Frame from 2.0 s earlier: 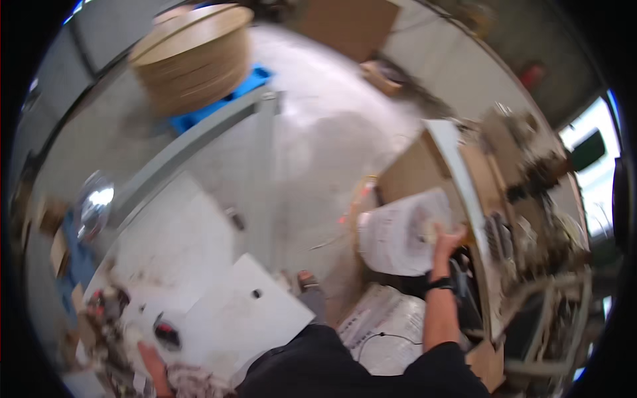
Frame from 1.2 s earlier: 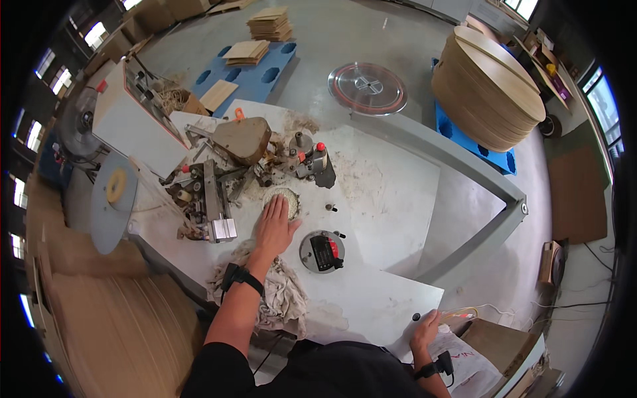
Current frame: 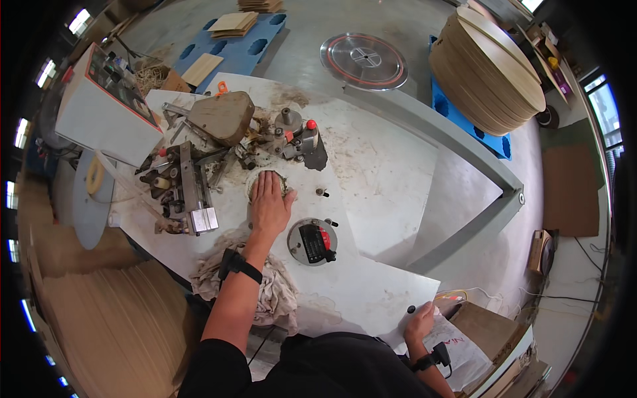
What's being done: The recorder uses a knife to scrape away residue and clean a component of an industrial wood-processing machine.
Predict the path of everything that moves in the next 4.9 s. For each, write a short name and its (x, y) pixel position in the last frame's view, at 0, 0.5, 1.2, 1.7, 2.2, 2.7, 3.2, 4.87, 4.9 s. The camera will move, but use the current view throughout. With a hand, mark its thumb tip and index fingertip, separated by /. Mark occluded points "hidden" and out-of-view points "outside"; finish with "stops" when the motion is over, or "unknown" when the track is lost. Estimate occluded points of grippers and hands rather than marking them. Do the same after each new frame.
left hand: (293, 192)/(273, 173) (292, 199)/(274, 176) (288, 213)/(282, 188) (294, 205)/(270, 181) (281, 211)/(263, 188) (271, 204)/(275, 197) (278, 206)/(281, 201) (292, 203)/(268, 183) (292, 203)/(267, 183)

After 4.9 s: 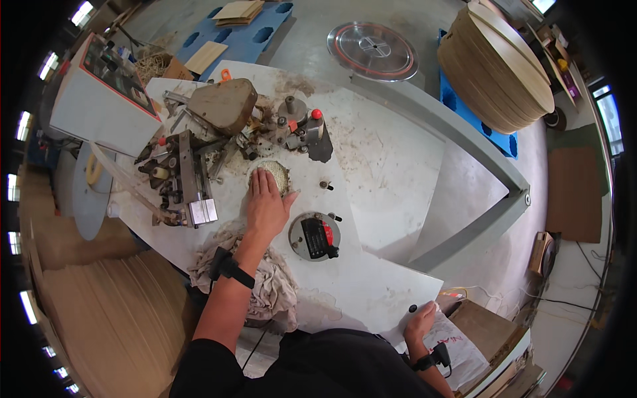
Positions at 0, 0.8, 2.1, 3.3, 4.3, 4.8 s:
left hand: (292, 193)/(267, 172) (267, 210)/(262, 194) (273, 212)/(266, 189) (283, 195)/(273, 168) (280, 191)/(282, 187) (302, 210)/(300, 197)

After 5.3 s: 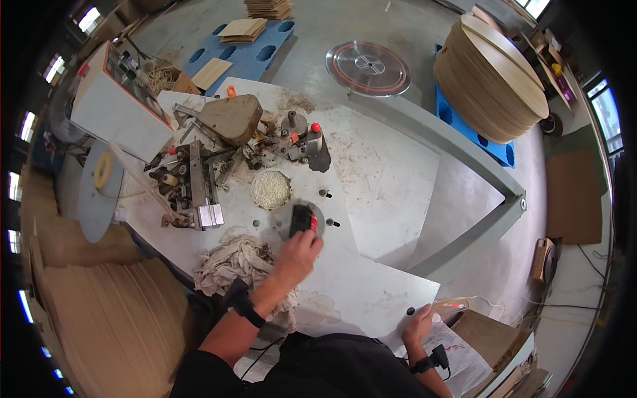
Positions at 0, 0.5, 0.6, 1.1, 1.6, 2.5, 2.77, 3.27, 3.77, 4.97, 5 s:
round metal lid with black and red handle: (303, 220) (269, 185) (269, 185) (268, 186) (268, 185) (274, 181) (263, 194) stops
left hand: (311, 251)/(316, 245) (280, 206)/(285, 200) (281, 205)/(285, 199) (280, 211)/(286, 205) (280, 213)/(283, 205) (291, 206)/(289, 188) (264, 209)/(266, 187) (385, 298)/(394, 286) (393, 307)/(396, 302) (501, 214)/(500, 202) (504, 210)/(503, 198)
right hand: (429, 305)/(424, 306) (427, 306)/(424, 306) (427, 306)/(423, 305) (429, 306)/(424, 306) (429, 306)/(424, 306) (428, 305)/(424, 307) (412, 303)/(405, 308) (405, 310)/(409, 303) (437, 370)/(449, 371) (514, 281)/(512, 282) (516, 277)/(513, 278)

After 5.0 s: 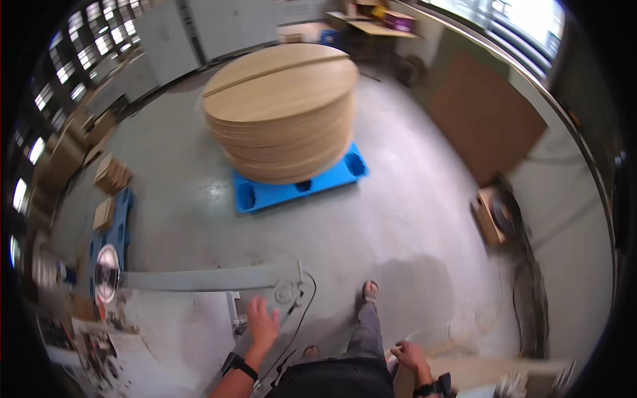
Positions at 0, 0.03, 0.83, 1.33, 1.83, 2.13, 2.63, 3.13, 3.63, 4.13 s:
shiny metal disc on grey swing arm: (107, 273) (107, 273) (107, 273) (107, 273) (107, 273) (103, 270) (102, 284) (112, 294) stops
left hand: (272, 314)/(261, 302) (279, 304)/(267, 292) (284, 250)/(274, 253) (278, 264)/(279, 268) (157, 281)/(157, 286) (126, 277)/(122, 283) (118, 277)/(116, 287) (110, 333)/(113, 341) (118, 345)/(120, 348) (121, 346)/(123, 349)
right hand: (391, 351)/(396, 346) (393, 343)/(399, 338) (332, 174)/(332, 171) (238, 179)/(237, 178) (163, 217)/(165, 219) (115, 245)/(113, 244) (110, 279)/(113, 282) (123, 283)/(131, 290) (129, 275)/(134, 277) (112, 295)/(116, 294)

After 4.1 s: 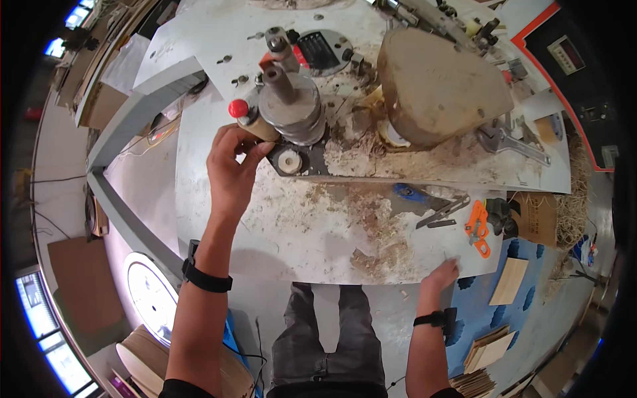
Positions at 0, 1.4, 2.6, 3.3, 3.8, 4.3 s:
left hand: (268, 145)/(255, 137) (268, 140)/(252, 138) (270, 144)/(249, 143) (256, 134)/(238, 132) (273, 147)/(247, 131) (231, 126)/(212, 125)

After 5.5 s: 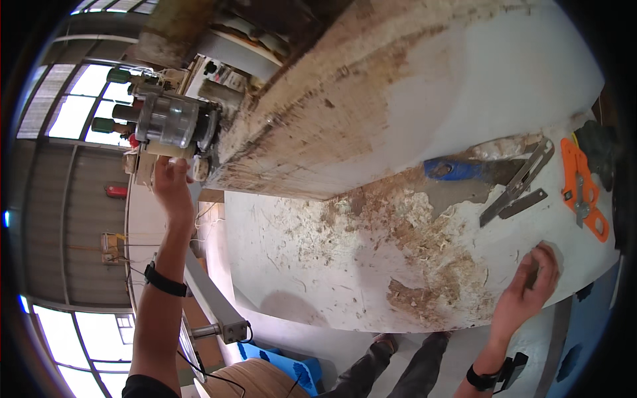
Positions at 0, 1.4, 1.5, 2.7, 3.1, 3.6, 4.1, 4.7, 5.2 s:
shiny metal disc on grey swing arm: (189, 348) (161, 320) (163, 322) hidden hidden hidden hidden hidden hidden
flat steel knife blade: (518, 182) (518, 182) (511, 183) hidden hidden hidden hidden (223, 132) (226, 117)
left hand: (173, 160)/(174, 155) (225, 341)/(222, 341) (225, 343)/(222, 342) (190, 131)/(181, 113) (196, 151)/(196, 128) (203, 147)/(195, 125) (192, 161)/(184, 126) (207, 134)/(183, 110) (198, 146)/(187, 127)
right hand: (531, 259)/(535, 251) (521, 216)/(515, 191) (521, 210)/(511, 186) unknown

